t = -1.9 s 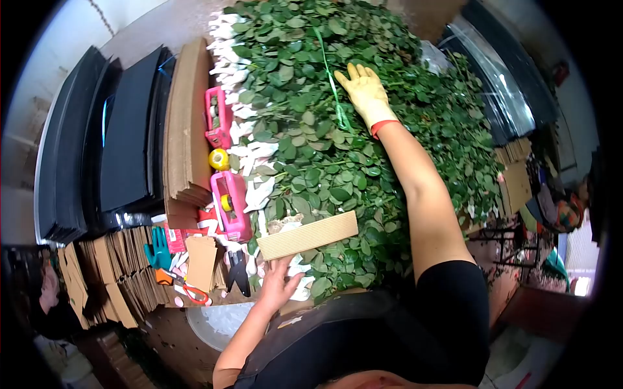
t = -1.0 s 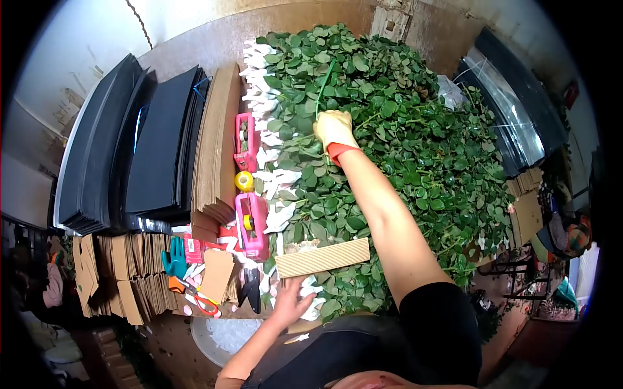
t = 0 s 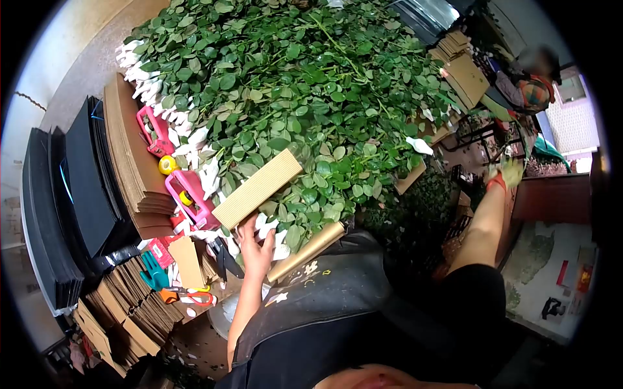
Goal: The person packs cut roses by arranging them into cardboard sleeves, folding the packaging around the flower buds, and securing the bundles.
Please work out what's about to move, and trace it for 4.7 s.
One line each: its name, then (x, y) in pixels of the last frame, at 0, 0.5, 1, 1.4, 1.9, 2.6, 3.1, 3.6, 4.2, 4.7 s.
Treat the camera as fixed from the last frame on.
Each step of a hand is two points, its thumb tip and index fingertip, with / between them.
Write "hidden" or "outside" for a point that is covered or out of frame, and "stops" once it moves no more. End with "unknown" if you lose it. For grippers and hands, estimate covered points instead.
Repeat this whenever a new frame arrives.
leafy rose with netted bud: (365, 83) (365, 83) (324, 76) hidden hidden hidden hidden hidden hidden hidden
leafy pink rose: hidden hidden hidden (248, 79) (249, 60) (295, 195) (295, 185) (300, 184) (297, 189) (296, 196)
white bud net: hidden hidden hidden hidden (190, 114) (262, 219) (254, 220) (252, 225) (253, 268) hidden
left hand: (273, 232)/(256, 216) (272, 233)/(255, 217) (273, 233)/(255, 215) (274, 233)/(256, 217) (275, 234)/(257, 217) (274, 230)/(253, 219) (250, 227)/(251, 231) (251, 231)/(250, 236) (240, 244)/(243, 250) (238, 246)/(246, 250)
right hand: (514, 154)/(512, 147) (385, 101)/(363, 94) (329, 49)/(325, 48) (256, 72)/(250, 73) (284, 51)/(265, 48) (282, 223)/(280, 207) (272, 208)/(280, 201) (271, 214)/(278, 203) (275, 220)/(277, 205) (279, 215)/(280, 203)

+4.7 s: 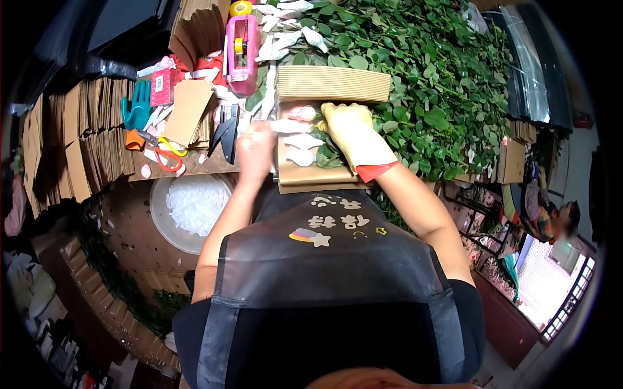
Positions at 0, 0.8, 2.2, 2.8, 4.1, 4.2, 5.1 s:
leafy pink rose: (378, 119) (378, 119) (378, 119) (378, 119) (364, 119) stops
white bud net: (288, 126) (249, 170) hidden hidden hidden hidden hidden
white bud net: (303, 142) (259, 138) (249, 182) hidden hidden hidden hidden
white bud net: (301, 157) (301, 157) (259, 146) hidden hidden hidden hidden
left hand: (264, 124)/(268, 133) (250, 135)/(252, 146) (235, 150)/(242, 153) (300, 159)/(273, 122) (304, 148)/(293, 123) (304, 142)/(294, 124) (304, 127)/(290, 118)
right hand: (325, 124)/(334, 115) (329, 151)/(334, 145) (324, 159)/(327, 155) (327, 158)/(329, 159) (322, 135)/(322, 130) (324, 135)/(322, 129) (319, 121)/(315, 112)

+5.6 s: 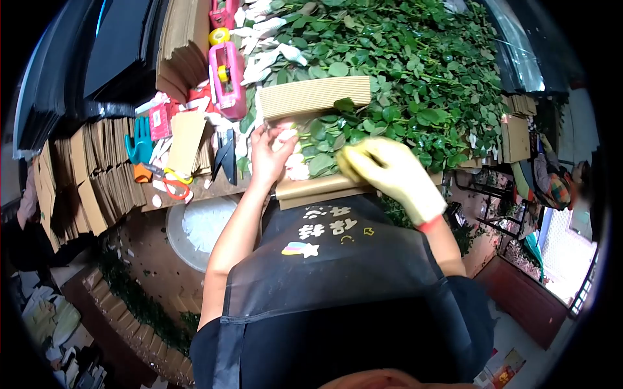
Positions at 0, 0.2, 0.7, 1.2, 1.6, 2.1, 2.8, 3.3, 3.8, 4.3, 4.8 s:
corrugated cardboard sleeve: (314, 105) (314, 105) (319, 135) (320, 131) (327, 127) (333, 111) (333, 122) (318, 125) (315, 128) (316, 126) (309, 118)
small flat cardboard piece: (185, 142) (185, 142) (185, 142) (185, 142) (185, 142) (181, 151) (312, 147) (298, 145) (297, 145) (297, 143) (294, 140)
leafy rose with netted bud: hidden hidden hidden hidden hidden hidden hidden hidden hidden (398, 98) (420, 151)
left hand: (294, 141)/(281, 134) (294, 142)/(280, 135) (281, 140)/(278, 131) (315, 160)/(312, 125) (312, 161)/(312, 127) (317, 161)/(316, 126) (306, 157)/(306, 135) (300, 163)/(300, 158) (300, 163)/(301, 157) (301, 165)/(303, 154) (301, 177)/(285, 129)
right hand: (348, 158)/(347, 157) (372, 195)/(383, 201) (372, 171)/(353, 156) (326, 167)/(322, 141) (312, 181)/(322, 174) (189, 143)/(176, 138) (322, 151)/(332, 160) (327, 144)/(336, 148) (404, 54)/(399, 50) (395, 103)/(397, 84) (433, 151)/(421, 141)

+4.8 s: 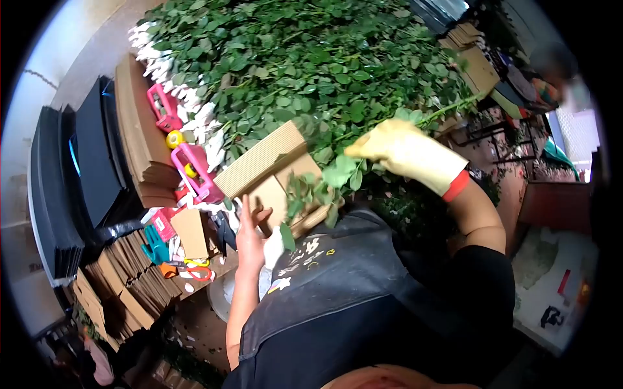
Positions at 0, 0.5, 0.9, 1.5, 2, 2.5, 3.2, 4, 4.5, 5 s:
leafy rose with netted bud: (360, 160) (383, 170) (337, 175) (337, 175) hidden hidden hidden hidden hidden hidden
leafy rose with netted bud: hidden hidden hidden (252, 78) (339, 168) (336, 168) (336, 168) (336, 168) hidden hidden
leafy rose with netted bud: hidden hidden hidden hidden hidden hidden hidden (257, 72) (324, 154) (329, 168)
left hand: (282, 229)/(250, 198) (284, 230)/(275, 210) (285, 235)/(278, 221) (286, 235)/(281, 217) (286, 235)/(274, 211) (275, 223)/(273, 209) (275, 221)/(273, 210) (276, 222)/(274, 210) (275, 218)/(252, 197) (279, 217)/(265, 205)
right hand: (373, 152)/(356, 151) (389, 179)/(387, 179) (369, 162)/(355, 152) (269, 80)/(255, 77) (351, 169)/(341, 165) (273, 72)/(269, 68) (266, 77)/(278, 68) (265, 62)/(259, 60) (340, 147)/(338, 148) (305, 95)/(293, 86)

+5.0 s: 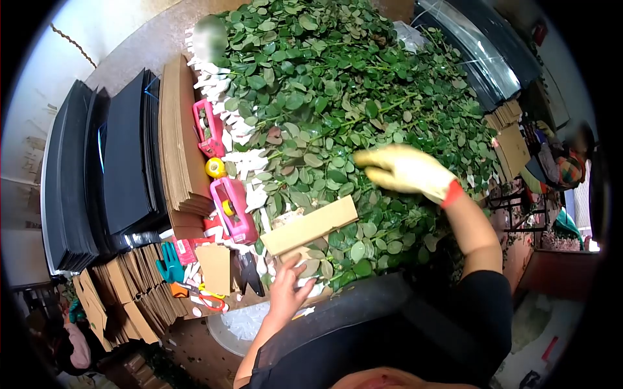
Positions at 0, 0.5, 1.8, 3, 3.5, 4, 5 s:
leafy rose with netted bud: (336, 160) (322, 145) (391, 223) hidden hidden hidden hidden
bunch of leafy roses: hidden hidden hidden (273, 33) (271, 42) (298, 99) (317, 87)
left hand: (315, 281)/(304, 268) (312, 283)/(298, 265) (307, 273)/(292, 250) (312, 278)/(300, 256) (310, 277)/(299, 256) (313, 275)/(299, 253) (312, 272)/(298, 250)
right hand: (372, 176)/(360, 161) (322, 141)/(320, 138) (413, 219)/(411, 219) (286, 35)/(273, 15) (285, 37)/(279, 34) (313, 113)/(302, 100) (371, 91)/(358, 83)

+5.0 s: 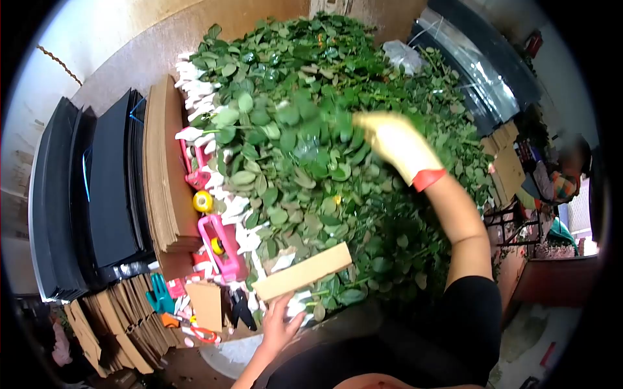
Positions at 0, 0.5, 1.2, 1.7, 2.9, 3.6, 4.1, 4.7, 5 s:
bunch of leafy roses: (311, 126) (295, 114) (303, 148) (303, 148) (303, 148) hidden hidden hidden hidden
leafy rose with netted bud: hidden hidden hidden (336, 171) (369, 264) (351, 276) (351, 283) (353, 277) (353, 276)
left hand: (305, 313)/(291, 293) (305, 313)/(291, 293) (304, 312)/(290, 293) (304, 312)/(290, 292) (303, 311)/(287, 292) (305, 309)/(284, 293) (284, 306)/(284, 314) (281, 296)/(279, 289) (286, 298)/(284, 293)
right hand: (370, 127)/(356, 118) (335, 97)/(326, 91) (377, 226)/(375, 225) (346, 166)/(340, 161) (420, 244)/(410, 237) (312, 295)/(320, 284) (314, 289)/(318, 281) (311, 297)/(319, 282) (312, 297)/(320, 282)

